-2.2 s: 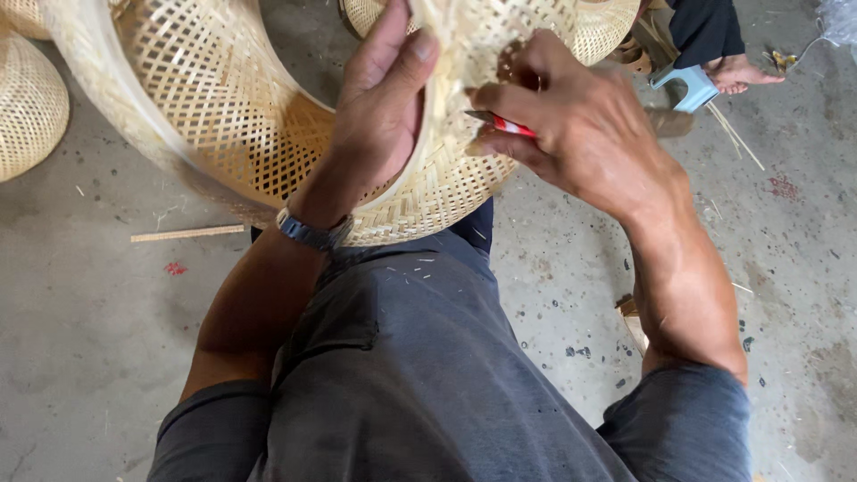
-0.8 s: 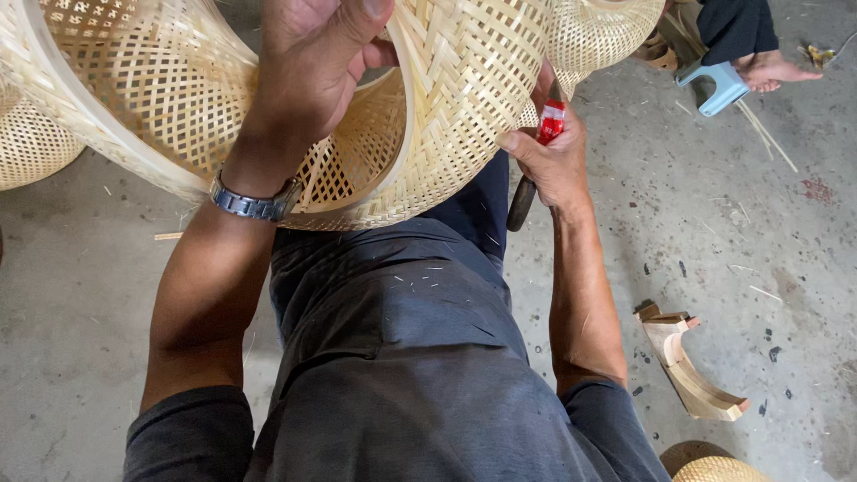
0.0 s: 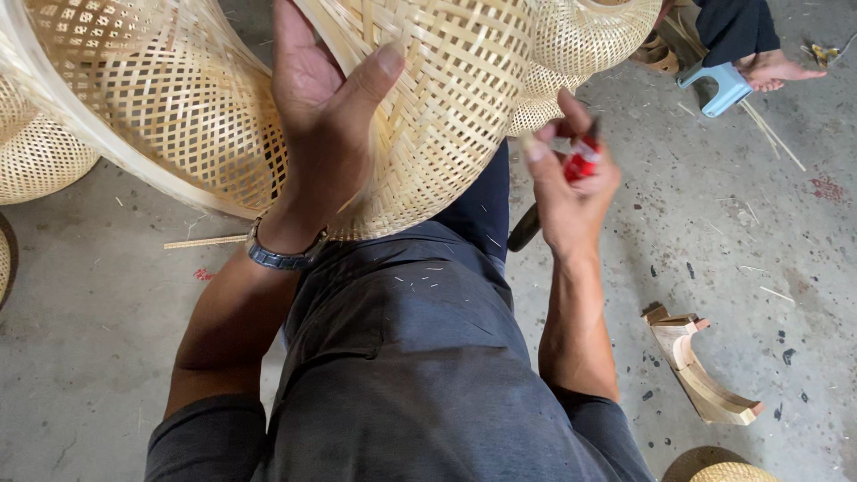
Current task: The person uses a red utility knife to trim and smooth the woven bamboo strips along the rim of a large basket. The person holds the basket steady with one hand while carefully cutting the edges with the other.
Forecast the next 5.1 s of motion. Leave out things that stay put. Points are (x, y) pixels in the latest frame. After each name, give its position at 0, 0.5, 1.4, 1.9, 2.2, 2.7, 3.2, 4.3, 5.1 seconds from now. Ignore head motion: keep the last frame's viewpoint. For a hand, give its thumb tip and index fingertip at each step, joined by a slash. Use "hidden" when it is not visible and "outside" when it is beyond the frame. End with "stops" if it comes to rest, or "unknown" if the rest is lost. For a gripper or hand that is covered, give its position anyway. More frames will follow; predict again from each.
large woven bamboo basket: (268, 94) (274, 96) (255, 93) (254, 104) (270, 96) (281, 72) (325, 60) (396, 64) (623, 66)
red utility knife with dark handle: (562, 185) (510, 221) (499, 211) (535, 215) (541, 215) (572, 207) (546, 220) (550, 227) hidden
left hand: (397, 55)/outside (413, 78)/(352, 15) (395, 72)/(345, 16) (450, 96)/(414, 38) (477, 108)/(448, 49) (499, 123)/(472, 55) (527, 153)/(516, 104) (527, 30)/outside (494, 76)/outside
right hand: (526, 139)/(564, 92) (471, 212)/(478, 113) (468, 217)/(462, 105) (515, 188)/(508, 125) (521, 191)/(519, 136) (564, 161)/(569, 133) (552, 181)/(548, 157) (570, 169)/(549, 175) (518, 160)/(498, 161)

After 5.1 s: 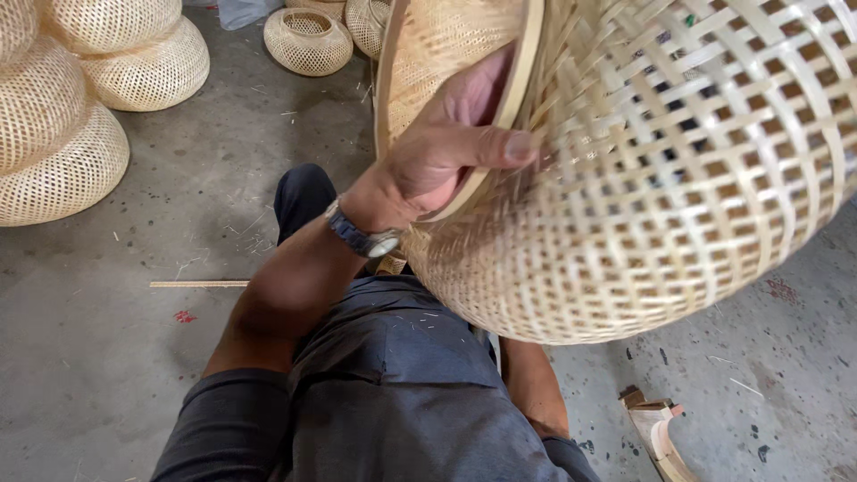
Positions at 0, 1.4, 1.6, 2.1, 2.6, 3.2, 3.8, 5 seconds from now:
large woven bamboo basket: (616, 154) (434, 199) (424, 197) (392, 174) (378, 153) (402, 151) (441, 144) (487, 143)
red utility knife with dark handle: hidden (612, 242) (620, 236) (598, 252) (584, 258) (576, 267) (568, 272) (554, 280)
left hand: (526, 150)/(560, 49) (264, 140)/(296, 134) (266, 143)/(297, 138) (290, 165)/(319, 159) (290, 173)/(319, 164) (292, 164)/(320, 155) (294, 177)/(320, 166) (308, 128)/(336, 119)
right hand: (516, 224)/(498, 223) (596, 196)/(637, 172) (596, 191)/(628, 175) (544, 227)/(635, 180) (538, 239)/(617, 183) (541, 243)/(602, 193) (547, 243)/(598, 199) (573, 245)/(575, 240)

